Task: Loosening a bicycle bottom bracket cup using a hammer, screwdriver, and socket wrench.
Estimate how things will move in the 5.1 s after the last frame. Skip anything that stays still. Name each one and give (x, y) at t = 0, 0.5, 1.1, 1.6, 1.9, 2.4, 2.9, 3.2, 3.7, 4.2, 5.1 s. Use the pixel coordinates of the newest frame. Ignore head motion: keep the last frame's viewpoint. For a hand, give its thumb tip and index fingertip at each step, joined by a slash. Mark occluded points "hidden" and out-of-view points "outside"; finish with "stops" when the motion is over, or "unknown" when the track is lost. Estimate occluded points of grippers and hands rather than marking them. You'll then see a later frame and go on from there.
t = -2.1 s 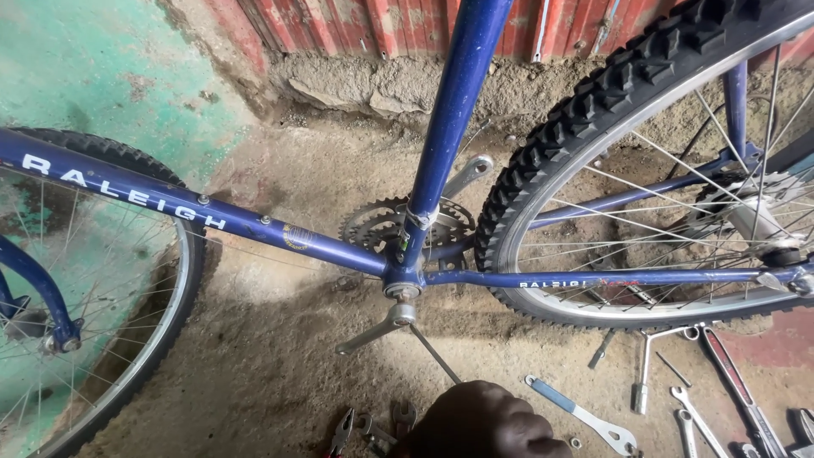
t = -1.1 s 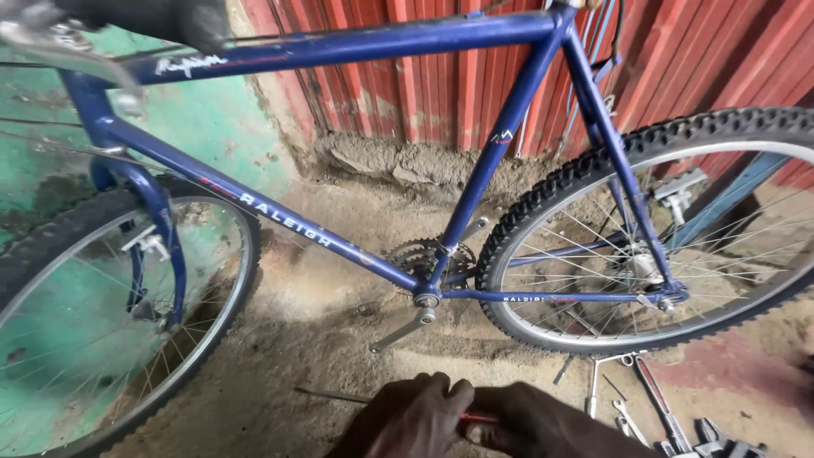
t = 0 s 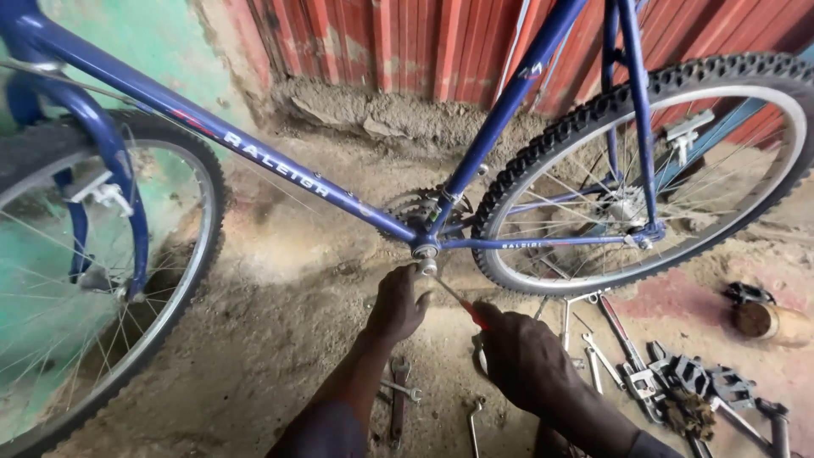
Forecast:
red-handled flat screwdriver: (468, 308) (468, 311) (468, 310) (467, 308) (466, 306) (467, 314) (468, 311) (467, 310) (468, 289) (483, 311) (478, 299)
silver bicycle crank arm: (420, 272) (421, 279) (420, 280) (421, 276) (421, 276) (421, 278) (423, 275) (420, 275) (412, 295) (406, 276) (404, 260)
left hand: (428, 296)/(419, 268) (425, 288)/(419, 282) (423, 288)/(418, 283) (424, 288)/(417, 282) (424, 286)/(418, 283) (425, 288)/(423, 280) (429, 296)/(425, 280) (427, 295)/(425, 282) (415, 300)/(403, 281) (391, 285)/(386, 284) (388, 254)/(389, 253)
right hand: (489, 334)/(476, 316) (482, 332)/(479, 325) (486, 325)/(480, 315) (484, 324)/(476, 317) (485, 324)/(478, 315) (480, 342)/(475, 321) (479, 333)/(475, 317) (484, 337)/(472, 318) (481, 299)/(475, 298) (496, 329)/(492, 318) (492, 310)/(489, 309)

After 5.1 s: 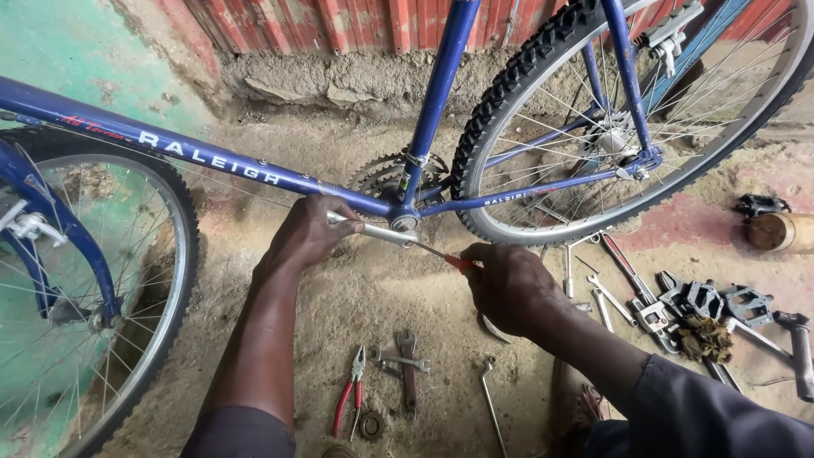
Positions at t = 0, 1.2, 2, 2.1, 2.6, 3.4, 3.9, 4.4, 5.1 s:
silver bicycle crank arm: (374, 232) (390, 251) (399, 247) stops
left hand: (353, 229)/(355, 228) (387, 261)/(388, 256) (400, 252)/(395, 244) stops
right hand: (469, 270)/(468, 269) (474, 286)/(468, 278) (469, 288)/(462, 280) (470, 287)/(463, 280) (467, 284)/(464, 281) (471, 286)/(466, 279) (471, 289)/(464, 281) (472, 289)/(465, 281) (470, 290)/(461, 289)

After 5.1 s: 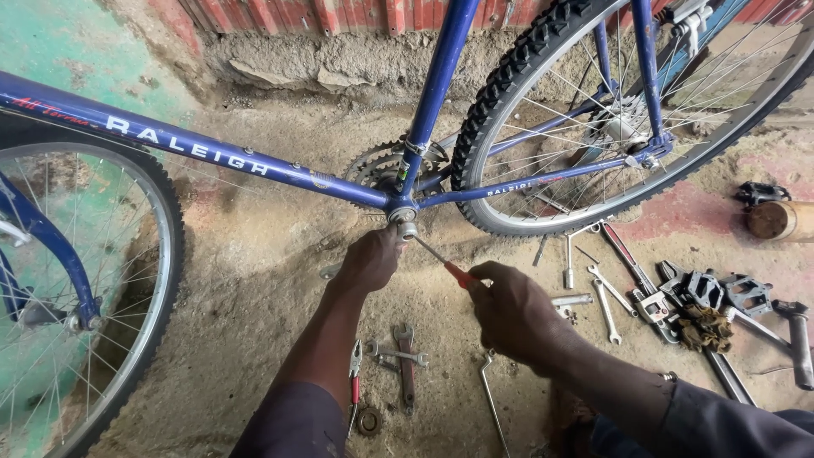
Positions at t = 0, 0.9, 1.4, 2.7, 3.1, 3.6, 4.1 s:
red-handled flat screwdriver: (452, 268) (407, 301) (426, 291) (405, 314) (413, 309) stops
left hand: (395, 245)/(392, 237) (388, 242)/(389, 244) (382, 240)/(374, 257) (383, 241)/(374, 270) stops
right hand: (476, 285)/(465, 283) (399, 333)/(417, 307) (428, 315)/(427, 296) (403, 333)/(389, 329) (421, 324)/(386, 330) stops

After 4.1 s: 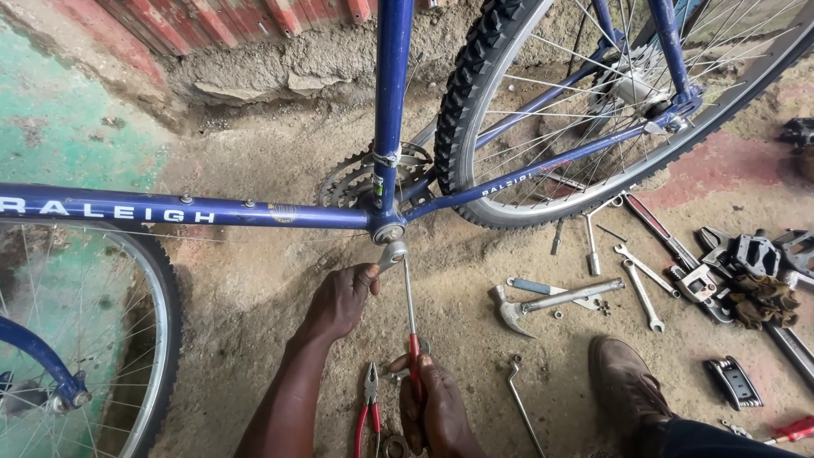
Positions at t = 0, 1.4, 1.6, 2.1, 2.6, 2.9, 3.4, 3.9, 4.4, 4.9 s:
red-handled flat screwdriver: (413, 338) (377, 331) (376, 330) (414, 331) (372, 334) (368, 333) (413, 339) (425, 331) (427, 326) (440, 319)
right hand: (429, 354)/(389, 371) (375, 348)/(344, 358) (373, 343)/(350, 349) (417, 336)/(398, 369) (371, 337)/(344, 354) (372, 332)/(340, 347) (400, 346)/(388, 352) (427, 335)/(417, 345) (430, 329)/(425, 343) (441, 324)/(439, 333)

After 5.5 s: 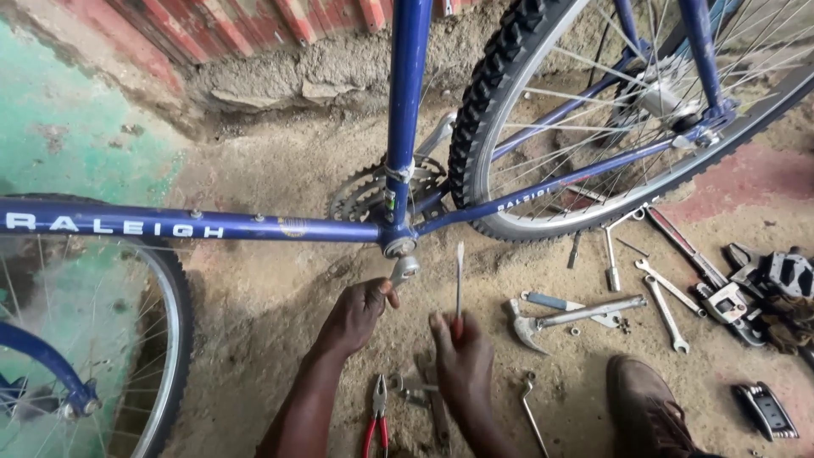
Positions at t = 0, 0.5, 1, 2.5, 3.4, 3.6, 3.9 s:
red-handled flat screwdriver: (458, 319) (454, 334) (450, 344) (591, 246) (442, 327) (454, 334) (454, 358)
silver bicycle crank arm: (397, 277) (388, 274) hidden (396, 289) (362, 269) (351, 272) (368, 270)
left hand: (380, 282)/(392, 314) (408, 281)/(406, 264) (408, 283)/(408, 267) (395, 302)/(386, 287) (334, 267)/(327, 257) (299, 228)/(317, 231) (313, 202)/(337, 231)
right hand: (434, 323)/(434, 337) (438, 339)/(431, 343) (441, 346)/(434, 362) (592, 244)/(551, 269) (442, 363)/(443, 340) (466, 370)/(465, 339) (468, 387)/(464, 359)

